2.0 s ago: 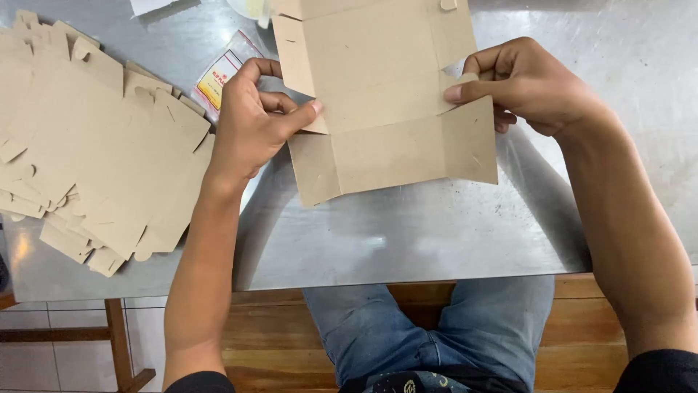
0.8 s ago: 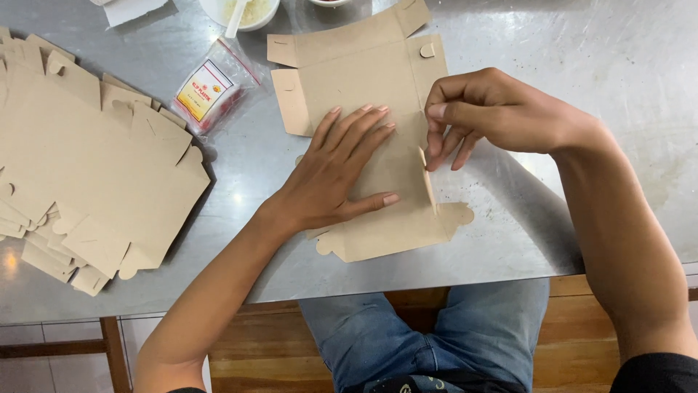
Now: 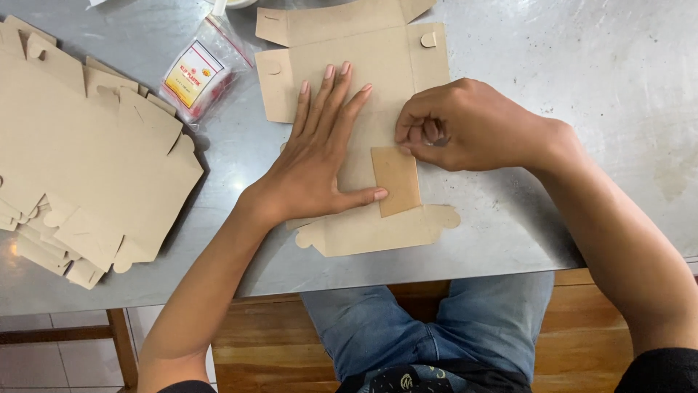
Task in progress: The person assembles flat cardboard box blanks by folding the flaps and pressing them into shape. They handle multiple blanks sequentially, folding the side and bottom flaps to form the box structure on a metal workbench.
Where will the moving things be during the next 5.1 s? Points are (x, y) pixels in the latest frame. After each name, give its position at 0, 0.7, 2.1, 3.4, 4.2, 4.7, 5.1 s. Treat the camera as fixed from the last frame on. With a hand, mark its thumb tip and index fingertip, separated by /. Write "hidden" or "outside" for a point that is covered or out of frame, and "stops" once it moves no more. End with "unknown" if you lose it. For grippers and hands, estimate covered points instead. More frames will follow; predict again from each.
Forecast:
brown cardboard box blank: (358, 122) (360, 123) (361, 124) (361, 136) stops
left hand: (390, 194)/(370, 87) (393, 168)/(371, 89) (392, 171)/(367, 83) (397, 191)/(387, 47) stops
right hand: (409, 147)/(405, 146) (416, 176)/(398, 135) (416, 164)/(400, 143) (406, 174)/(386, 149) (415, 155)/(389, 149) (410, 201)/(385, 149) (410, 203)/(384, 148)

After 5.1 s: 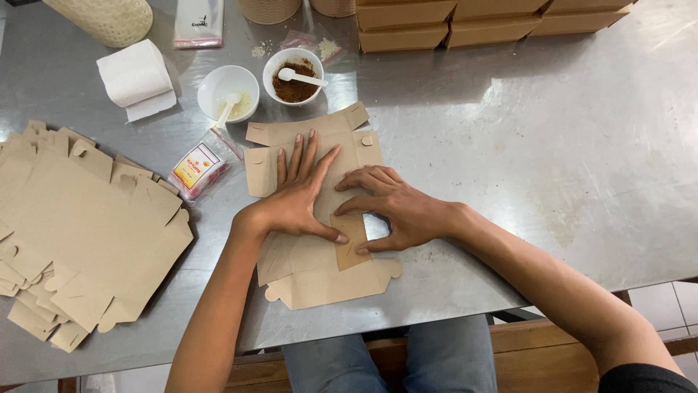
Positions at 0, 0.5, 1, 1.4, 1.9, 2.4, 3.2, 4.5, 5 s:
brown cardboard box blank: (320, 209) (319, 208) (320, 208) (319, 209) (322, 209) (321, 207) (322, 210) (320, 212) (323, 222)
left hand: (348, 246)/(338, 146) (348, 247)/(338, 146) (348, 246)/(340, 146) (348, 247)/(339, 146) (349, 247)/(339, 146) (346, 245)/(339, 147) (288, 268)/(254, 237) (282, 274)/(252, 231) (309, 268)/(307, 256)
right hand: (359, 256)/(338, 215) (359, 228)/(341, 214) (359, 244)/(340, 215) (363, 266)/(338, 215) (358, 236)/(339, 213) (359, 240)/(339, 215) (355, 227)/(342, 213) (354, 276)/(328, 232) (349, 269)/(317, 227)

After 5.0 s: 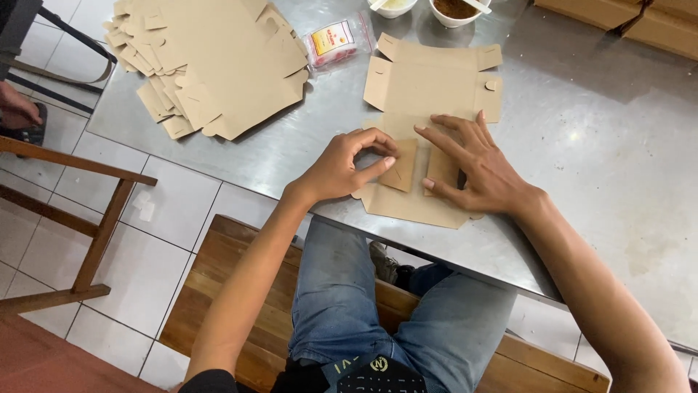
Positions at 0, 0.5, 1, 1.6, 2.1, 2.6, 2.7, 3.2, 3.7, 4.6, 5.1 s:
left hand: (396, 162)/(399, 153) (389, 142)/(388, 111) (388, 174)/(396, 110) (388, 170)/(398, 108) (384, 159)/(397, 111) (382, 181)/(398, 108) (384, 179)/(398, 108) (385, 154)/(397, 111) (385, 160)/(397, 110) (385, 162)/(398, 109) (383, 141)/(396, 111)
right hand: (424, 186)/(416, 135) (422, 187)/(408, 151) (421, 187)/(406, 147) stops

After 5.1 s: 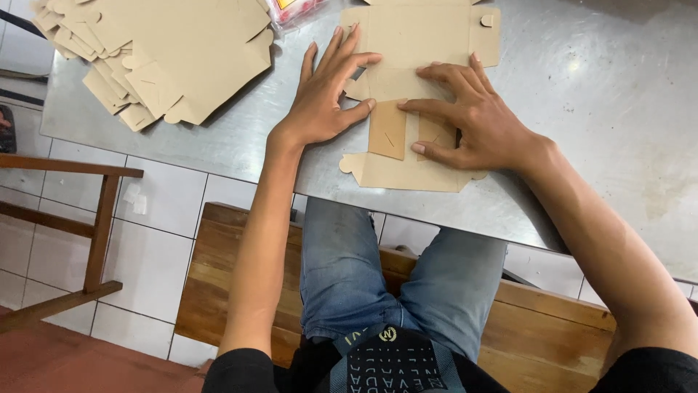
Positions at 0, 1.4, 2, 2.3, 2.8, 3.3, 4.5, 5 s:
brown cardboard box blank: (414, 85) (416, 79) (417, 77) (417, 78) (418, 80) (421, 81) (427, 124) (412, 133)
left hand: (369, 103)/(380, 66) (379, 140)/(383, 61) (381, 133)/(383, 62) (376, 115)/(379, 66) (378, 127)/(382, 78) (378, 133)/(386, 91) (346, 118)/(324, 144) (408, 78)/(410, 51)
right hand: (415, 149)/(400, 106) (418, 143)/(404, 99) (417, 144)/(404, 98) (417, 145)/(404, 99) (435, 150)/(415, 94) (446, 142)/(424, 87) (515, 59)/(508, 70) (469, 97)/(507, 106)

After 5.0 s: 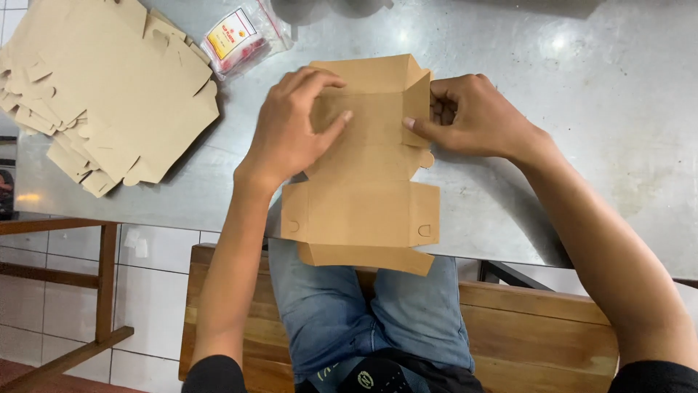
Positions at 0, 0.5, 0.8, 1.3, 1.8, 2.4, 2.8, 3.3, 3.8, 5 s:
left hand: (346, 113)/(343, 88) (390, 63)/(371, 81) (385, 101)/(372, 82) (389, 103)/(373, 85) stops
right hand: (411, 123)/(450, 127) (402, 112)/(392, 105) (399, 108)/(402, 75) (399, 88)/(404, 54) (396, 123)/(392, 60) (395, 122)/(392, 58) (400, 95)/(401, 53) (396, 119)/(397, 50) (396, 138)/(394, 52) (396, 126)/(397, 50)

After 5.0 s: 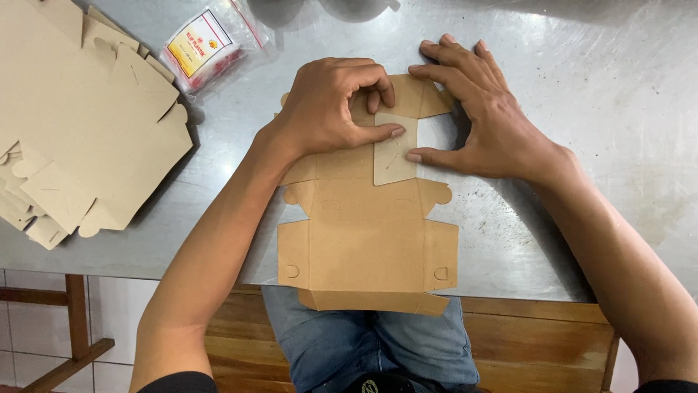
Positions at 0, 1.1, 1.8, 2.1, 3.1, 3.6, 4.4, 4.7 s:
brown cardboard box blank: (366, 192) (366, 192) (365, 192) (366, 192) (366, 193) (368, 193) (416, 220) (421, 219)
left hand: (402, 130)/(384, 109) (400, 129)/(382, 110) (402, 130)/(382, 110) (400, 131)/(382, 109) (293, 162)/(266, 105) (302, 171)/(276, 115) (349, 178)/(369, 146) (372, 164)/(363, 134)
right hand: (410, 158)/(411, 69) (413, 123)/(415, 73) (410, 165)/(408, 67) (410, 173)/(407, 67) (412, 124)/(410, 75) (410, 142)/(398, 108) (434, 137)/(408, 140) (393, 162)/(392, 110)

